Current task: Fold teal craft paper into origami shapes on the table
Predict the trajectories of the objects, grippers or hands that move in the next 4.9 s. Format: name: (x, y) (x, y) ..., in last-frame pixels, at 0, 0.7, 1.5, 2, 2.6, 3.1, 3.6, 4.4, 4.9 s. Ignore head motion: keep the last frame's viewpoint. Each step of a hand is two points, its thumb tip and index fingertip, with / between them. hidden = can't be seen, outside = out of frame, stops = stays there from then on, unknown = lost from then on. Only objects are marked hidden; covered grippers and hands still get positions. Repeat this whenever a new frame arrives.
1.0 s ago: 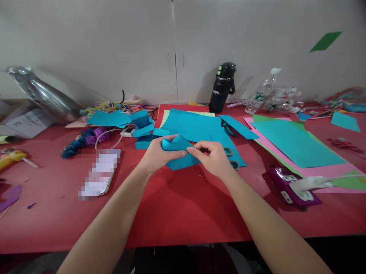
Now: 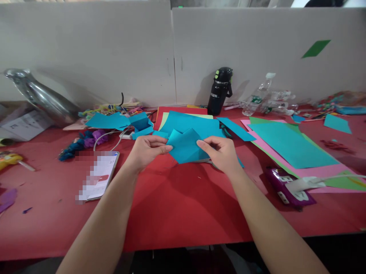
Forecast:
creased teal origami paper: (185, 146) (182, 151) (184, 151) (183, 150) (179, 155) (181, 153) (186, 150) (183, 138) (183, 137)
left hand: (173, 148)/(168, 142) (175, 144)/(170, 143) (181, 144)/(178, 144) (172, 138)/(172, 143) (171, 136)/(170, 141) (187, 151)/(184, 145) (179, 147)/(173, 149) (172, 139)/(168, 136) (175, 141)/(172, 135)
right hand: (199, 142)/(202, 150) (194, 146)/(199, 154) (196, 145)/(201, 153) (196, 145)/(201, 153) (191, 148)/(197, 156) (191, 149)/(196, 158) (197, 143)/(202, 152) (201, 142)/(202, 135) (202, 141)/(203, 136)

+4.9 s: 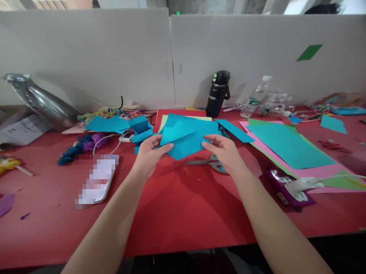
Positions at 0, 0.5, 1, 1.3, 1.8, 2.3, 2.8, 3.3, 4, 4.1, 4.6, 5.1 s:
creased teal origami paper: (182, 139) (182, 142) (181, 144) (182, 145) (187, 163) (187, 166) (186, 163) (187, 166) (185, 160) (185, 159) (183, 160) (183, 162)
left hand: (175, 143)/(172, 138) (175, 142)/(175, 136) (170, 138)/(167, 134) (173, 141)/(167, 137) (185, 155)/(184, 157) (185, 156)/(181, 158) (184, 156)/(179, 157) (185, 158)/(184, 157) (181, 151)/(181, 144) (180, 150)/(180, 144) (178, 151)/(176, 147) (179, 153)/(178, 149)
right hand: (202, 143)/(202, 138) (202, 143)/(203, 139) (198, 147)/(200, 147) (201, 140)/(208, 149) (198, 146)/(201, 151) (196, 148)/(198, 148) (197, 148)/(200, 148) (193, 160)/(200, 161) (193, 154)/(204, 159) (194, 152)/(202, 156) (193, 153)/(196, 151) (191, 158)/(198, 155)

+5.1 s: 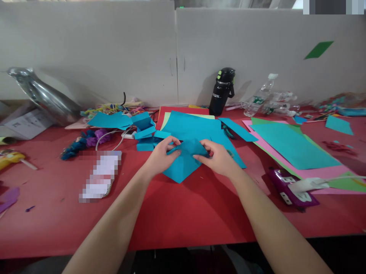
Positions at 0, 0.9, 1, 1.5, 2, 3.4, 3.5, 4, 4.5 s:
creased teal origami paper: (186, 159) (179, 148) (180, 149) (185, 151) (184, 150) (188, 147) (188, 147) (187, 150) (186, 144)
left hand: (183, 150)/(181, 147) (177, 140)/(175, 136) (179, 142)/(176, 144) (180, 146)/(183, 147) (179, 148)/(181, 148) (176, 154)/(186, 143) (175, 155)/(186, 145) (179, 156)/(183, 149) (184, 156)/(178, 139)
right hand: (194, 156)/(201, 153) (186, 146)/(194, 146) (186, 149)/(190, 145) (182, 159)/(180, 153) (186, 157)/(177, 152) (187, 152)/(184, 149) (187, 152)/(183, 151) (186, 152)/(184, 154) (193, 144)/(193, 143)

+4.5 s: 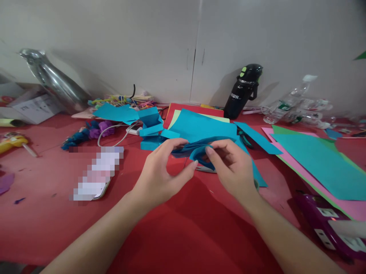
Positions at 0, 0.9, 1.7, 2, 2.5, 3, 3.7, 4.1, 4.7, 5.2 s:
creased teal origami paper: (199, 150) (200, 160) (201, 163) (194, 149) (195, 148) (198, 157) (200, 159) stops
left hand: (196, 165)/(190, 143) (192, 164)/(198, 161) (188, 156)/(189, 157) (181, 147)/(181, 147) (177, 145)/(177, 143) (182, 154)/(183, 151) (191, 158)/(193, 155) (191, 158)/(194, 156) (192, 161)/(195, 158) (192, 162)/(196, 157)
right hand: (208, 151)/(208, 150) (200, 157)/(202, 160) (223, 153)/(209, 149) (229, 143)/(223, 137) (213, 144)/(221, 139) (204, 152)/(209, 157) (199, 162)/(193, 155) (198, 163)/(194, 159) (198, 164)/(195, 163) (198, 163)/(196, 162)

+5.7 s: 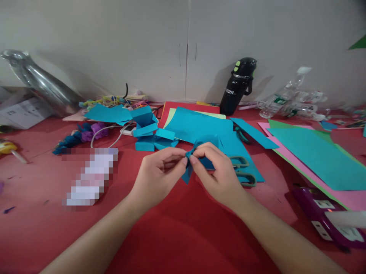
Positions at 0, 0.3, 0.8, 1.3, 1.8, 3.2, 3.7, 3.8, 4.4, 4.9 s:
left hand: (189, 162)/(190, 158) (189, 163)/(191, 159) (184, 154)/(183, 154) (176, 148)/(174, 146) (178, 150)/(175, 148) (189, 158)/(191, 153) (190, 157)/(192, 154) (188, 156)/(191, 154) (190, 157)/(192, 155) (190, 159)/(191, 153)
right hand: (193, 159)/(194, 165) (193, 158)/(194, 165) (194, 160)/(194, 161) (212, 139)/(217, 149) (209, 142)/(207, 149) (193, 156)/(192, 161) stops

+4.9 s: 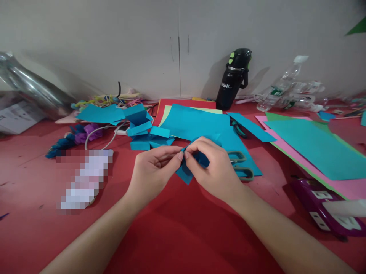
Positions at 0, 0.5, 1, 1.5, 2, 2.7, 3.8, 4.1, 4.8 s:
creased teal origami paper: (192, 159) (192, 158) (191, 158) (187, 145) (188, 133) (197, 136) (194, 139) stops
left hand: (184, 156)/(185, 150) (183, 155)/(184, 150) (183, 156)/(185, 151) (168, 143)/(168, 140) (163, 138)/(162, 137) (178, 148)/(175, 148) (184, 150)/(183, 159) (176, 143)/(179, 151) (180, 149)/(178, 145)
right hand: (187, 154)/(187, 160) (187, 155)/(187, 160) (187, 153)/(187, 160) (191, 148)/(201, 131) (195, 141)/(197, 142) (197, 139)/(195, 132) unknown

